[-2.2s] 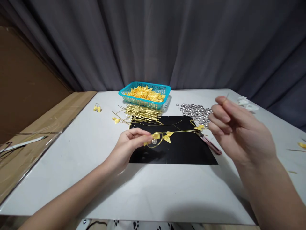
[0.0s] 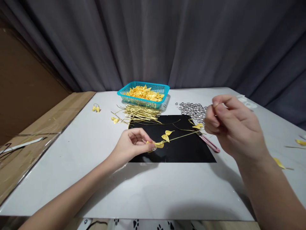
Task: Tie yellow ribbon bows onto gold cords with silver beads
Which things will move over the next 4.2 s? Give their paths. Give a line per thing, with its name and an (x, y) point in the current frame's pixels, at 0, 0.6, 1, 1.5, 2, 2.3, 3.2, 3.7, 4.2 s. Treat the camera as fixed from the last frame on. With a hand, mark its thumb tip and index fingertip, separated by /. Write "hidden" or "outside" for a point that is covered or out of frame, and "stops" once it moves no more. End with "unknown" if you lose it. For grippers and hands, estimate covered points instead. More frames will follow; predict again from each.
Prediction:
yellow ribbon bow with gold cord and silver bead: (156, 146) (154, 140) (156, 141) (155, 141) (157, 143) (154, 140) (153, 140) (141, 126) (145, 129)
left hand: (157, 144)/(148, 143) (153, 139)/(146, 140) (154, 141)/(147, 141) (155, 141)/(148, 141) (156, 146)/(149, 144) (154, 142)/(147, 141) (154, 142)/(148, 141) (140, 126)/(136, 127) (144, 128)/(139, 129)
right hand: (216, 106)/(216, 108) (162, 143)/(165, 146) (162, 140)/(162, 142) (162, 138)/(162, 142) (168, 129)/(171, 135) (172, 142)/(175, 142) (201, 125)/(201, 134) (182, 193)/(168, 197) (184, 198)/(164, 190)

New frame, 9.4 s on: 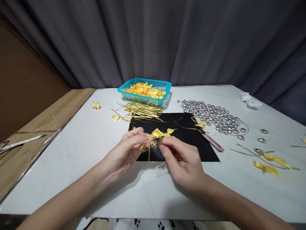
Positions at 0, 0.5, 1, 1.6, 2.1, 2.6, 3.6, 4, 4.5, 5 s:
left hand: (153, 138)/(144, 137) (152, 139)/(145, 135) (153, 140)/(143, 138) (152, 137)/(144, 136) (155, 140)/(147, 138) (152, 136)/(143, 140) (157, 143)/(143, 145) (157, 143)/(143, 145) (154, 141)/(146, 138) (152, 140)/(146, 139)
right hand: (163, 146)/(157, 150) (163, 146)/(159, 151) (162, 147)/(156, 149) (164, 146)/(158, 149) (165, 146)/(160, 150) (177, 150)/(169, 147) (167, 152)/(157, 147) (167, 151)/(157, 147) (168, 150)/(160, 150) (186, 136)/(179, 138)

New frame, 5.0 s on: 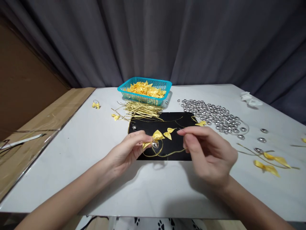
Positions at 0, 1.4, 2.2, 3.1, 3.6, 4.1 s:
yellow ribbon bow with gold cord and silver bead: (154, 139) (155, 140) (158, 147) (155, 141) (157, 143) (155, 141)
left hand: (153, 139)/(146, 138) (153, 140)/(145, 140) (158, 145)/(141, 148) (153, 140)/(137, 143) (156, 143)/(139, 145) (154, 140)/(139, 141)
right hand: (186, 135)/(179, 137) (167, 149)/(162, 152) (163, 153)/(159, 157) (162, 147)/(157, 149) (161, 151)/(158, 156) (162, 148)/(157, 154)

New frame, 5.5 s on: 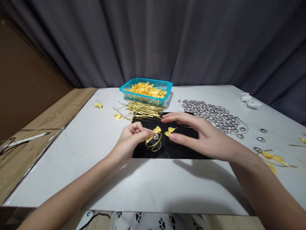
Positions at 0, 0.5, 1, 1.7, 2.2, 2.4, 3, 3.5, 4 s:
yellow ribbon bow with gold cord and silver bead: (155, 134) (153, 134) (155, 133) (153, 133) (153, 134) (154, 134) (158, 138) (158, 141) (161, 137)
left hand: (153, 132)/(141, 135) (152, 130)/(142, 133) (153, 132)/(142, 135) (152, 134)/(143, 134) (153, 134)/(143, 133) (154, 134)/(143, 135) (156, 138)/(145, 137) (158, 140)/(148, 138) (159, 138)/(155, 134)
right hand: (167, 136)/(161, 124) (153, 126)/(152, 132) (162, 114)/(161, 120) (205, 88)/(202, 97) (237, 70)/(230, 84) (218, 83)/(226, 85) (228, 100)/(248, 92) (199, 99)/(214, 109) (177, 123)/(174, 119)

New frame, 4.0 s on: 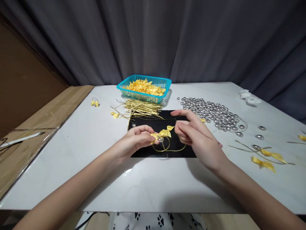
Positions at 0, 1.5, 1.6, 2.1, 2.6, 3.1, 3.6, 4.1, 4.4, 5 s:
left hand: (157, 137)/(153, 133) (157, 134)/(152, 135) (157, 135)/(151, 136) (157, 135)/(147, 135) (156, 136)/(145, 136) (157, 136)/(147, 136) (156, 136)/(146, 137) (158, 136)/(148, 137) (158, 135)/(150, 134) (159, 137)/(155, 134)
right hand: (176, 121)/(173, 117) (162, 134)/(160, 137) (162, 135)/(160, 138) (162, 136)/(161, 140) (162, 136)/(160, 141) (164, 135)/(161, 139) (161, 137)/(159, 141) (160, 138)/(159, 142) (164, 137)/(162, 141) (164, 139)/(160, 142)

